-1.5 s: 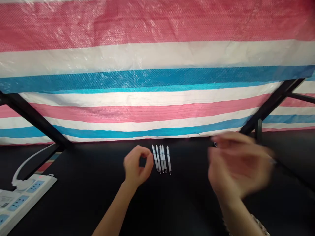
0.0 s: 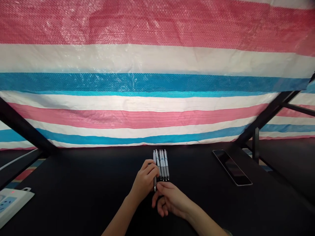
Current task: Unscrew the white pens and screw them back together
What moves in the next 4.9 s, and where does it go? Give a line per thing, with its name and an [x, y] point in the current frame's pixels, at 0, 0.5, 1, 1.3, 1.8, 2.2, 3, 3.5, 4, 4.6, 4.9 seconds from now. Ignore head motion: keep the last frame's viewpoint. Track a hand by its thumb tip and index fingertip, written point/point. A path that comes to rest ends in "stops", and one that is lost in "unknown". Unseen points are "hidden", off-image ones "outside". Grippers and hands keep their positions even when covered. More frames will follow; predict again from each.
white pen with grey grip: [155, 172] [158, 171] [155, 175] [155, 176] [156, 175] [155, 176] [155, 174] [153, 176] [148, 173] [155, 175] [156, 175]
left hand: [154, 171]/[159, 178] [152, 163]/[153, 153] [156, 165]/[159, 164] [155, 164]/[159, 162] [155, 164]/[159, 162] [155, 164]/[159, 162] [154, 163]/[157, 160] [152, 160]/[153, 158] [145, 156]/[146, 155] [155, 164]/[156, 162] [155, 164]/[157, 162]
right hand: [157, 181]/[155, 190] [157, 183]/[156, 192] [153, 190]/[153, 198] [156, 186]/[151, 192] [156, 189]/[152, 192] [157, 185]/[152, 191] [156, 186]/[159, 191] [154, 198]/[157, 200] [153, 203]/[157, 202] [156, 186]/[156, 191] [158, 182]/[156, 190]

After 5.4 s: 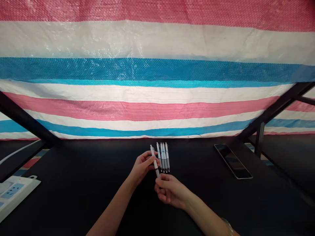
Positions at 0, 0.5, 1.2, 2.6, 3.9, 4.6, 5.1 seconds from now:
white pen with grey grip: [159, 157] [159, 157] [159, 157] [159, 157] [161, 159] [162, 163] [153, 170]
left hand: [156, 156]/[157, 154] [156, 157]/[158, 154] [158, 158]/[160, 156] [158, 159]/[157, 148] [152, 158]/[155, 152] [149, 154]/[151, 151] [152, 152]/[153, 147]
right hand: [157, 176]/[156, 182] [158, 175]/[153, 180] [157, 175]/[154, 183] [162, 169]/[152, 178] [163, 172]/[161, 172] [164, 172]/[158, 171] [161, 191]/[151, 191]

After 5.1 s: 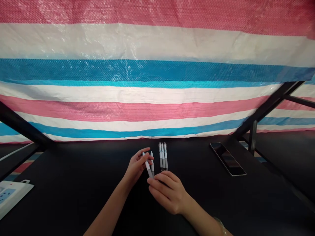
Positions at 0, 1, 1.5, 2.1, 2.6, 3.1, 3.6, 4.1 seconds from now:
white pen with grey grip: [149, 170] [147, 173] [147, 178] [145, 178] [146, 178] [146, 177] [145, 177] [141, 176]
left hand: [148, 152]/[149, 148] [147, 157]/[149, 155] [148, 161]/[150, 160] [148, 159]/[150, 159] [148, 159]/[149, 159] [147, 158]/[148, 158] [147, 157]/[148, 158] [140, 150]/[141, 150]
right hand: [157, 190]/[147, 191] [148, 187]/[147, 199] [147, 191]/[137, 198] [146, 189]/[141, 197] [147, 187]/[143, 194] [147, 187]/[143, 195] [146, 190]/[143, 197] [142, 203]/[147, 202]

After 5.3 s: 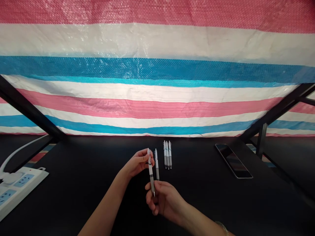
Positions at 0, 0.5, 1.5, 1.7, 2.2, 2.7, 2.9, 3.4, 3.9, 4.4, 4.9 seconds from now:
white pen with grey grip: [151, 173] [151, 173] [151, 172] [151, 172] [152, 172] [154, 166] [154, 166] [155, 167] [155, 166] stops
left hand: [151, 155]/[152, 156] [152, 155]/[153, 158] [152, 155]/[153, 158] [152, 155]/[153, 157] [153, 157]/[154, 159] [156, 156]/[159, 150] [156, 156]/[158, 148] [157, 156]/[153, 148] [157, 155]/[154, 146] stops

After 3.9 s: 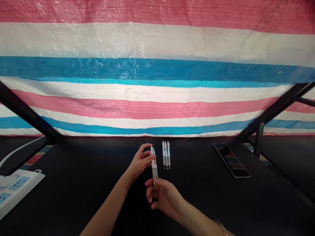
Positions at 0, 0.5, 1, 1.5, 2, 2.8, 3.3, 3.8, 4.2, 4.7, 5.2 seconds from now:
white pen with grey grip: [163, 155] [163, 155] [163, 155] [163, 155] [163, 155] [164, 155] [162, 160] [162, 163] [153, 169] [151, 174] [151, 175]
left hand: [155, 156]/[152, 146] [154, 156]/[152, 146] [153, 154]/[150, 145] [153, 153]/[151, 144] [151, 153]/[151, 148] [146, 150]/[146, 148] [146, 150]/[146, 149] [149, 150]/[149, 149] [152, 153]/[153, 148] [152, 158]/[153, 150] [150, 158]/[150, 151]
right hand: [155, 178]/[147, 185] [155, 178]/[147, 184] [153, 187]/[147, 186] [151, 195]/[144, 197] [165, 170]/[158, 164] [165, 174]/[157, 169] [163, 171]/[158, 172] [168, 172]/[159, 166] [159, 183]/[148, 180] [150, 185]/[142, 195] [150, 186]/[149, 196]

